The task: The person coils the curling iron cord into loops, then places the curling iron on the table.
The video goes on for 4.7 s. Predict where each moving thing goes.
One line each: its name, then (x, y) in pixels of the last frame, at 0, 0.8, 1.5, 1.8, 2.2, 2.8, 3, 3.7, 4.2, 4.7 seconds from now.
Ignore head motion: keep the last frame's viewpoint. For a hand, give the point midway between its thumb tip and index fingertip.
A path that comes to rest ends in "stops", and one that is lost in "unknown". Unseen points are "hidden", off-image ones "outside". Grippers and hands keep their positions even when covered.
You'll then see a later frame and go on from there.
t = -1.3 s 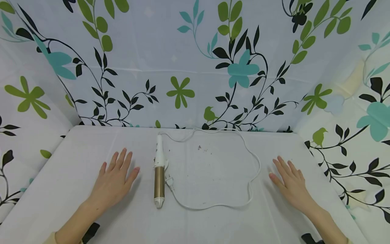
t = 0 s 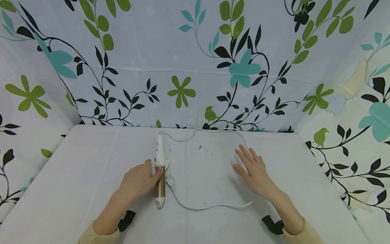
white and gold curling iron with cord: (160, 165) (160, 164) (163, 160) (165, 157) (168, 156) (178, 164) (178, 165) (183, 163) (180, 160) (179, 162)
left hand: (153, 168) (158, 174) (156, 166) (157, 161) (157, 159) (164, 165) (166, 166) (173, 167) (170, 164) (169, 166)
right hand: (231, 158) (215, 149) (220, 150) (221, 150) (219, 153) (219, 154) (219, 156) (219, 146) (202, 167) (202, 178)

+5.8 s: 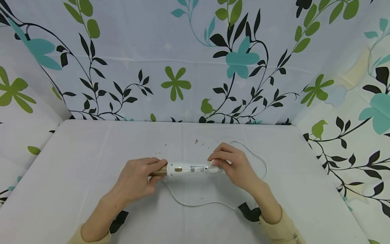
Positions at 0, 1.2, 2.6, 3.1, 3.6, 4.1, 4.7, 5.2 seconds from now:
white and gold curling iron with cord: (174, 169) (175, 166) (164, 152) (164, 154) (162, 154) (164, 157) (169, 163) (175, 170)
left hand: (161, 169) (169, 171) (158, 158) (156, 160) (156, 160) (157, 168) (160, 172) (166, 177)
right hand: (207, 163) (209, 151) (201, 160) (198, 167) (198, 169) (200, 167) (204, 162) (209, 156)

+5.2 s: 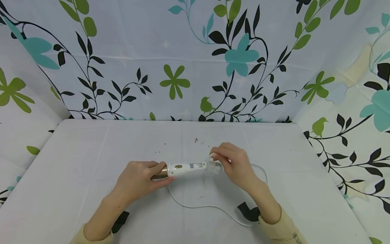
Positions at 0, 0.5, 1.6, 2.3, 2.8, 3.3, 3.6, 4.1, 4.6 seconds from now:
white and gold curling iron with cord: (174, 169) (179, 175) (179, 176) (174, 163) (168, 156) (164, 155) (159, 150) (157, 149) (160, 152)
left hand: (165, 176) (171, 180) (172, 181) (169, 169) (163, 164) (159, 163) (152, 162) (151, 161) (154, 163)
right hand: (209, 155) (208, 156) (210, 153) (208, 153) (202, 158) (201, 157) (202, 157) (199, 162) (192, 171)

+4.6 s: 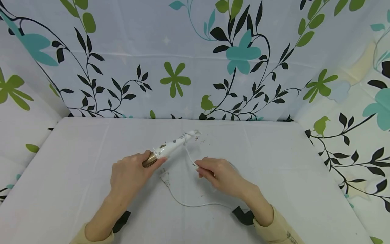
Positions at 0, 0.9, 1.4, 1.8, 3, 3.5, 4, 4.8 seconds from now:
white and gold curling iron with cord: (160, 151) (167, 160) (174, 169) (176, 171) (176, 175) (179, 178) (177, 177) (181, 179)
left hand: (154, 161) (157, 172) (163, 177) (164, 179) (164, 181) (168, 184) (168, 183) (173, 184)
right hand: (193, 170) (208, 158) (209, 156) (214, 155) (214, 155) (210, 158) (220, 154) (216, 153)

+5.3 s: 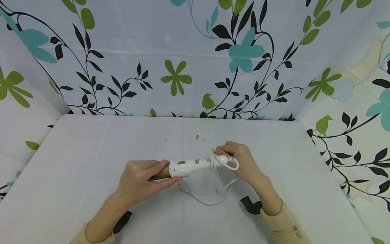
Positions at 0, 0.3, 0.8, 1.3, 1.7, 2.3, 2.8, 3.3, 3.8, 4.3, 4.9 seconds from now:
white and gold curling iron with cord: (178, 167) (176, 164) (171, 156) (168, 154) (169, 156) (166, 157) (157, 151) (150, 147) (155, 151) (165, 160) (177, 169)
left hand: (172, 174) (170, 171) (166, 167) (165, 164) (164, 165) (161, 167) (150, 162) (145, 158) (148, 164) (158, 171) (166, 179)
right hand: (212, 154) (215, 157) (208, 163) (201, 171) (198, 175) (203, 165) (205, 162) (206, 163) (213, 155) stops

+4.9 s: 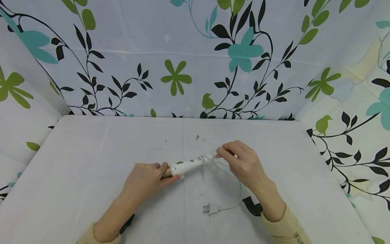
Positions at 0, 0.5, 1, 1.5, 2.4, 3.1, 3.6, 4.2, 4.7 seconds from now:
white and gold curling iron with cord: (177, 169) (181, 174) (183, 178) (185, 181) (184, 178) (185, 178) (184, 176) (179, 165) (172, 157)
left hand: (166, 178) (171, 181) (172, 184) (174, 186) (175, 181) (176, 180) (175, 179) (172, 172) (167, 167)
right hand: (214, 152) (208, 158) (215, 151) (215, 151) (211, 161) (214, 168) (211, 169) (219, 165) (210, 166)

